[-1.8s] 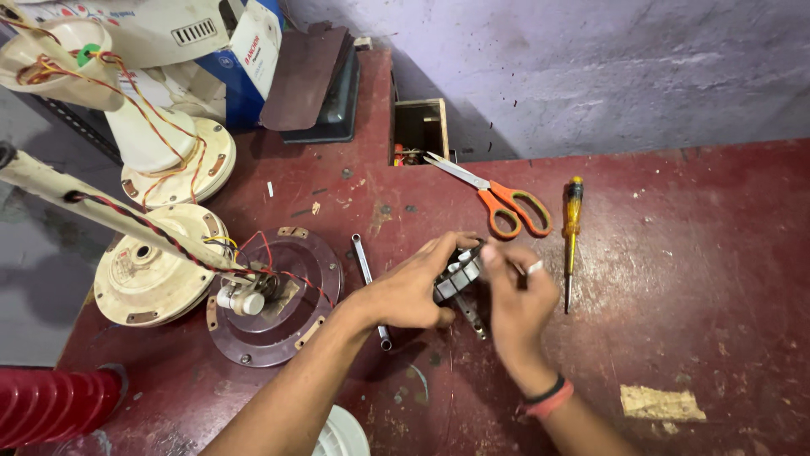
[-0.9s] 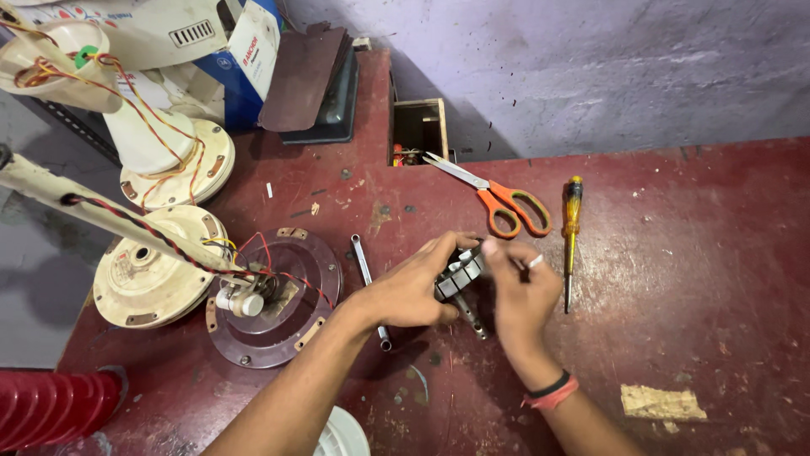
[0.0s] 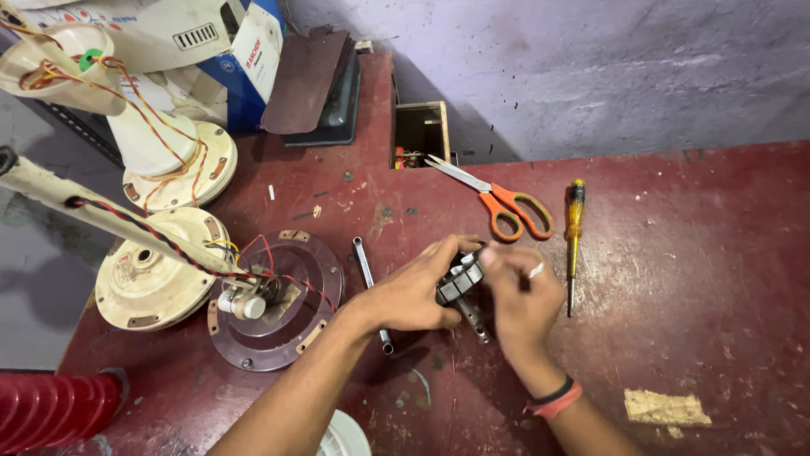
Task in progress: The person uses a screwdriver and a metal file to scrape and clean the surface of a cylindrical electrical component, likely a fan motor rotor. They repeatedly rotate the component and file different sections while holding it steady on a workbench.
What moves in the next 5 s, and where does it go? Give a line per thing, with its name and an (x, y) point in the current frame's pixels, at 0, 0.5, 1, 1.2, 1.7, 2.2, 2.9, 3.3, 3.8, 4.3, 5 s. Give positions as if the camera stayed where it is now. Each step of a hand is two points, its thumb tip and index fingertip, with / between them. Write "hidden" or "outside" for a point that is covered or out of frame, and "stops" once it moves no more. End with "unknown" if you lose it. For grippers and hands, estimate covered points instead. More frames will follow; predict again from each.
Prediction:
round metal fan motor core with shaft: (458, 281) (449, 280) (440, 284) (443, 290) (433, 302) (433, 301) stops
dark gray sandpaper piece: (491, 248) (486, 254) (473, 255) (471, 257) (459, 260) (459, 262) (460, 264) (460, 261) (479, 258) (492, 269) (497, 261)
left hand: (453, 321)/(474, 246) (453, 324)/(474, 245) (461, 325)/(468, 230) (455, 330)/(456, 227) (446, 357)/(474, 233) (436, 345)/(472, 229) (439, 337)/(474, 225) (444, 334)/(475, 223) (465, 271)/(468, 262) (448, 261)/(482, 261) (468, 278)/(480, 264)
right hand: (485, 259)/(491, 262) (461, 281)/(473, 279) (466, 280)/(469, 276) (469, 278)/(470, 272) (453, 295)/(457, 292) (451, 289)/(453, 287) (461, 280)/(461, 283) (458, 291)/(456, 281) (485, 266)/(480, 263) (471, 285)/(476, 282) (467, 284)/(474, 279)

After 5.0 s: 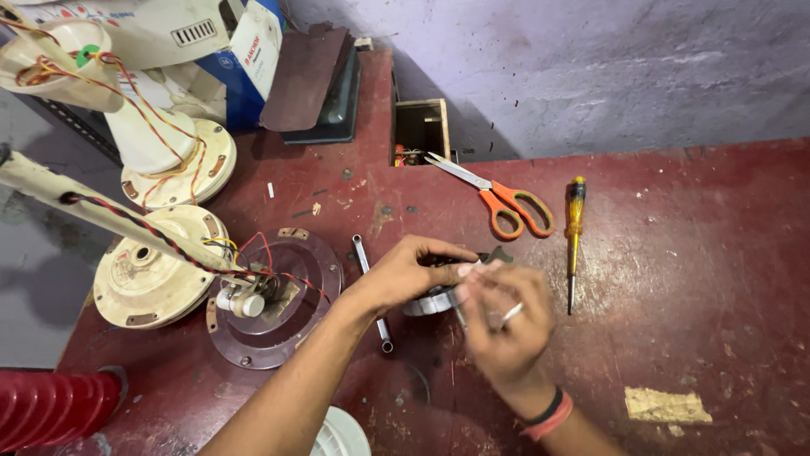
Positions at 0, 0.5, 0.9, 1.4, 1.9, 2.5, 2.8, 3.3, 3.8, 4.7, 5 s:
round metal fan motor core with shaft: (438, 295) (452, 289) (464, 284) (461, 283) (470, 277) (462, 274) (461, 268) (474, 270) (476, 278) (458, 276) (458, 273)
dark gray sandpaper piece: (496, 257) (490, 257) (501, 255) (495, 277) (499, 251) (513, 252) (512, 249) (507, 244) (520, 250) (484, 256) (470, 264)
left hand: (468, 275)/(480, 261) (459, 268)/(476, 255) (457, 307)/(462, 270) (472, 298)/(476, 257) (478, 288)/(482, 253) (472, 282)/(488, 239) (467, 278)/(485, 236) (480, 283)/(494, 237) (478, 296)/(502, 239) (447, 307)/(474, 242) (435, 301)/(471, 237)
right hand: (466, 281)/(474, 276) (494, 261)/(495, 263) (504, 256)/(503, 259) (484, 279)/(492, 279) (497, 268)/(500, 252) (489, 278)/(486, 259) (488, 277)/(481, 261) (505, 267)/(502, 256) (494, 282)/(496, 281) (452, 290)/(457, 278) (471, 280)/(481, 275)

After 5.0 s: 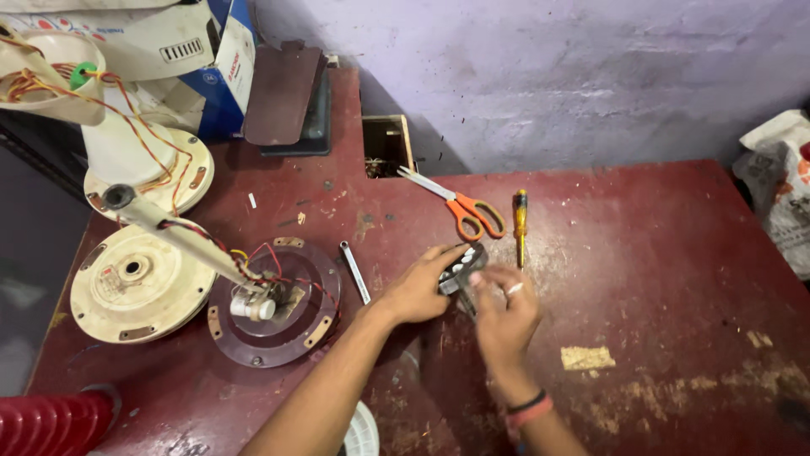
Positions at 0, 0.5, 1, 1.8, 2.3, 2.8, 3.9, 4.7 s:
dark gray sandpaper piece: (473, 265) (490, 262) (470, 279) (474, 277) (472, 275) (478, 274) (475, 272) (474, 280)
right hand: (476, 277)/(482, 273) (486, 274)/(502, 261) (462, 300)/(473, 283) (475, 299)/(468, 288) (467, 281)/(486, 255) (477, 270)/(486, 248) (459, 286)/(490, 242) (482, 268)/(491, 254)

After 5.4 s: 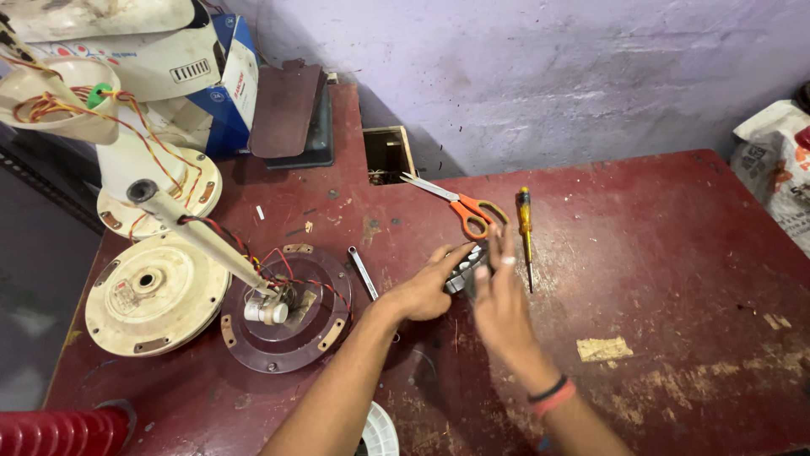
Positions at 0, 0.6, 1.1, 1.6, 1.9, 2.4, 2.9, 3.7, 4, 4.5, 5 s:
right hand: (484, 266)/(512, 222) (471, 264)/(511, 221) (467, 268)/(493, 223) (475, 265)/(511, 225) (476, 263)/(509, 223) (458, 271)/(500, 226) (467, 264)/(496, 229) (465, 263)/(506, 215) (469, 262)/(504, 215) (480, 255)/(501, 217) (487, 254)/(500, 216)

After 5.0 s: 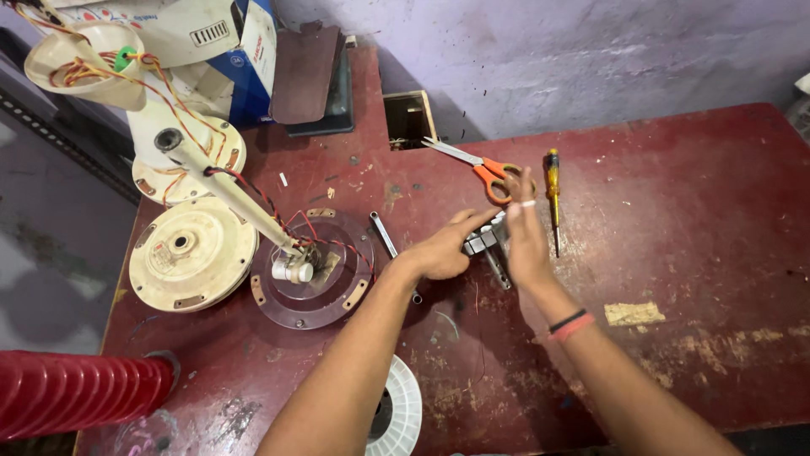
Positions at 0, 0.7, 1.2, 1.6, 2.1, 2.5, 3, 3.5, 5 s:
dark gray sandpaper piece: (504, 228) (504, 227) (485, 247) (509, 218) (480, 246) (500, 232) (502, 223) (506, 227) (512, 225)
right hand: (510, 213)/(525, 174) (508, 211)/(522, 168) (496, 217)/(508, 171) (516, 202)/(528, 167) (495, 221)/(518, 172) (483, 225)/(536, 172) (490, 217)/(542, 169) (489, 225)/(537, 175) (501, 221)/(520, 204)

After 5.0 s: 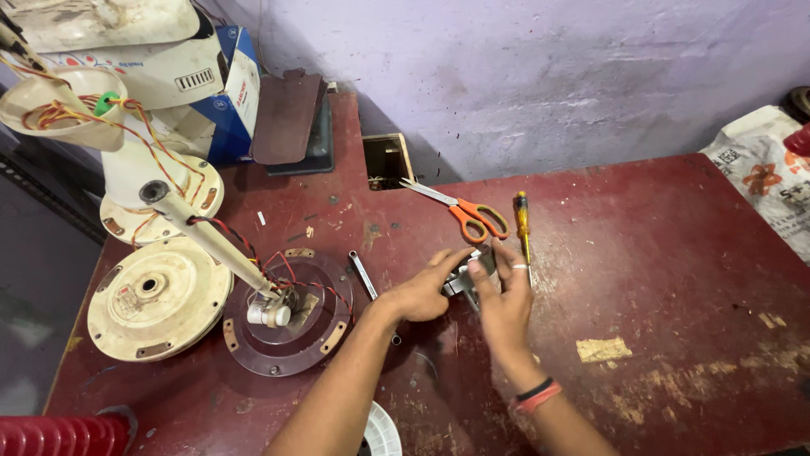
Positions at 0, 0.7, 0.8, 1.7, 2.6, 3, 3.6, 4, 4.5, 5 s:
dark gray sandpaper piece: (487, 263) (493, 263) (499, 258) (495, 261) (471, 273) (476, 269) (482, 264) (480, 270) (498, 254) (477, 268)

